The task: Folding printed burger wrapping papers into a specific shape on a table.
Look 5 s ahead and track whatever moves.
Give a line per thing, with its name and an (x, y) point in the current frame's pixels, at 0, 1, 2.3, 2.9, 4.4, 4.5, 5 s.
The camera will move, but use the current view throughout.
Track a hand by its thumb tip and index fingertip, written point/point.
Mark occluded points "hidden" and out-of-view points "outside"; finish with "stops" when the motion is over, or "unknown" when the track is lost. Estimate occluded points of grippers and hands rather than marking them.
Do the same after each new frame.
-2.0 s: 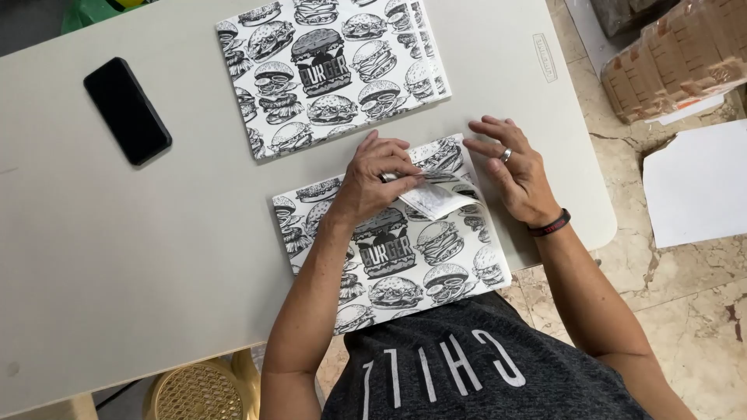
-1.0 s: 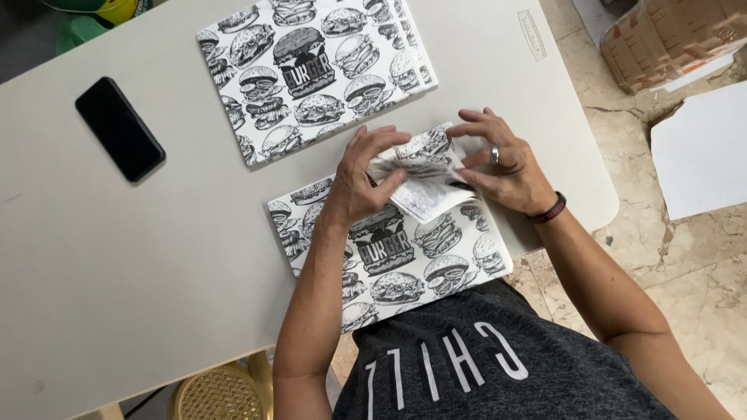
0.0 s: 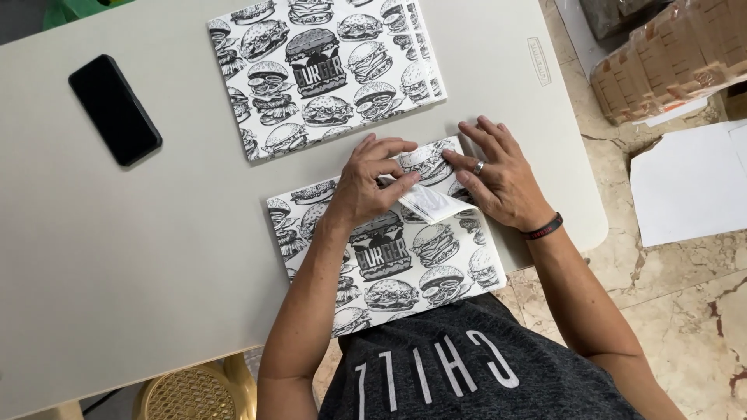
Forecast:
left hand: (418, 177)/(407, 185) (420, 174)/(404, 187) (421, 182)/(411, 144) (422, 178)/(404, 183) (419, 171)/(406, 187) (422, 173)/(406, 185) (414, 175)/(411, 152)
right hand: (457, 175)/(444, 155) (459, 171)/(446, 152) (485, 163)/(455, 140) (460, 170)/(443, 150) (469, 163)/(448, 147) (467, 165)/(447, 149) (478, 164)/(455, 137)

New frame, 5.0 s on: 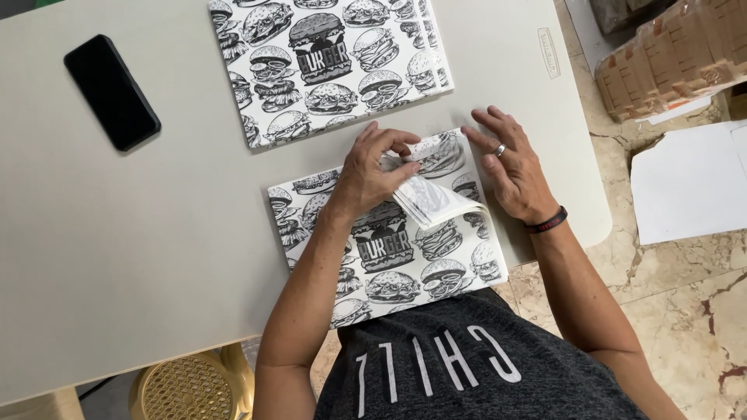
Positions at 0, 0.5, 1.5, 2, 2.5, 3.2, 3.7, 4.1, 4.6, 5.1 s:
left hand: (419, 167)/(417, 144) (422, 160)/(409, 179) (426, 164)/(405, 178) (425, 165)/(410, 173) (428, 171)/(412, 170) (428, 166)/(405, 178) (417, 170)/(419, 151) (422, 166)/(408, 179) (418, 168)/(417, 156) (424, 160)/(410, 178)
right hand: (485, 157)/(462, 130) (475, 157)/(454, 140) (472, 160)/(451, 143) (483, 155)/(458, 136) (468, 165)/(448, 146) (472, 159)/(453, 143) (489, 154)/(459, 137) (477, 157)/(453, 144) (495, 156)/(461, 134) (473, 162)/(450, 147)

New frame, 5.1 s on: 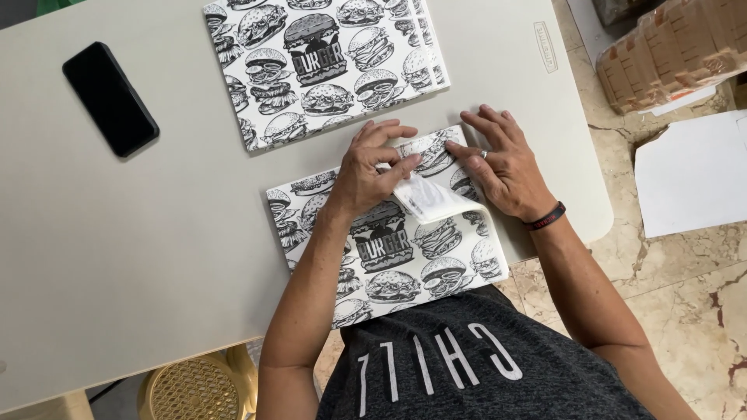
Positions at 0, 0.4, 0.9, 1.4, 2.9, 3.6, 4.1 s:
left hand: (420, 159)/(407, 177) (415, 169)/(415, 145) (425, 162)/(406, 176) (415, 166)/(414, 151) (424, 165)/(403, 174) (415, 154)/(405, 179) (417, 165)/(414, 151)
right hand: (470, 160)/(447, 145) (490, 151)/(460, 131) (473, 155)/(451, 143) (487, 152)/(458, 133) (467, 159)/(448, 144) (475, 154)/(452, 140) (468, 162)/(445, 143)

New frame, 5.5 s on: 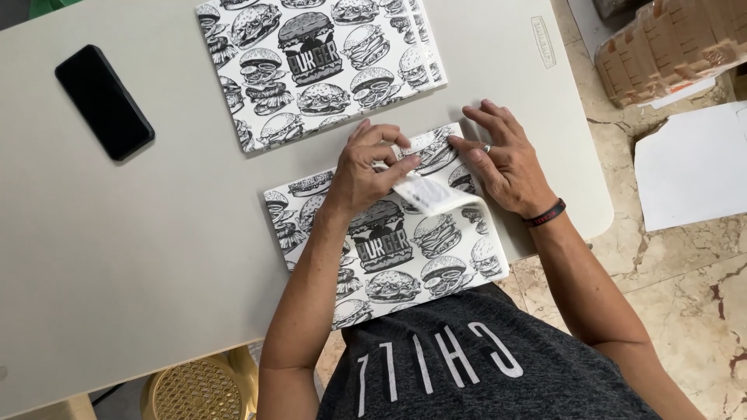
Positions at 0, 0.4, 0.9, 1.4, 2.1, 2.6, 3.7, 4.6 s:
left hand: (418, 161)/(401, 176) (415, 164)/(410, 154) (411, 150)/(405, 174) (417, 161)/(404, 167) (417, 156)/(399, 173) (418, 161)/(404, 168) (413, 151)/(400, 177) (412, 151)/(401, 174)
right hand: (472, 151)/(449, 138) (465, 162)/(443, 140) (471, 152)/(449, 137) (465, 163)/(442, 141) (468, 156)/(447, 141) (486, 149)/(457, 126) (477, 150)/(452, 136) (480, 148)/(453, 138)

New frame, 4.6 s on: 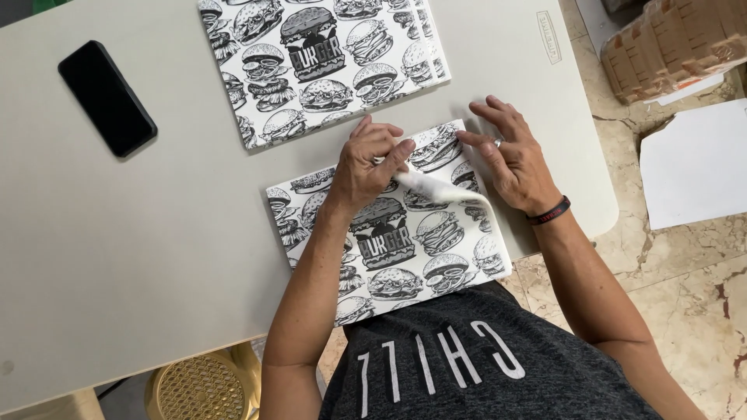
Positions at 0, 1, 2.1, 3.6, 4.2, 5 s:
left hand: (415, 148)/(404, 171) (424, 163)/(414, 144) (411, 164)/(409, 158) (416, 170)/(423, 153) (411, 174)/(407, 179) (414, 174)/(410, 172)
right hand: (484, 145)/(457, 135) (476, 155)/(467, 115) (471, 149)/(472, 171) (458, 156)/(465, 158) stops

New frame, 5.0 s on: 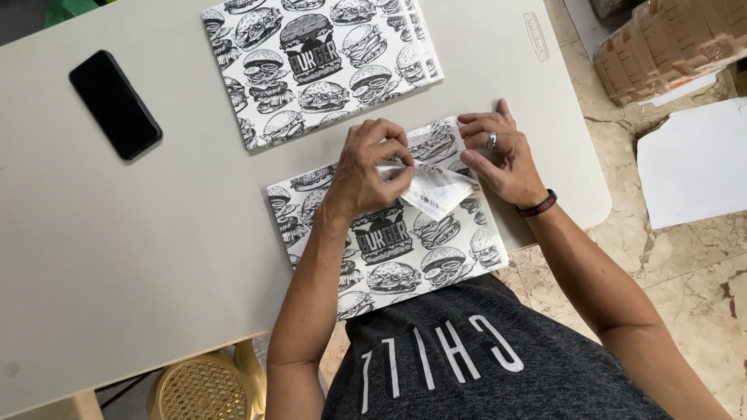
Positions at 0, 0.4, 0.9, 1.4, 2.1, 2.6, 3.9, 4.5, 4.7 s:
left hand: (410, 168)/(406, 166) (399, 139)/(414, 127) (404, 148)/(400, 172) (407, 146)/(396, 164) (403, 156)/(411, 144) (398, 166)/(405, 162) (404, 153)/(404, 159) (414, 155)/(405, 145) (397, 136)/(403, 166)
right hand: (456, 152)/(460, 155) (469, 161)/(451, 157) (456, 152)/(445, 127) (453, 159)/(433, 141) (468, 134)/(459, 146) (470, 136)/(448, 129) (471, 137)/(447, 131) (476, 138)/(447, 123) (472, 137)/(446, 130)

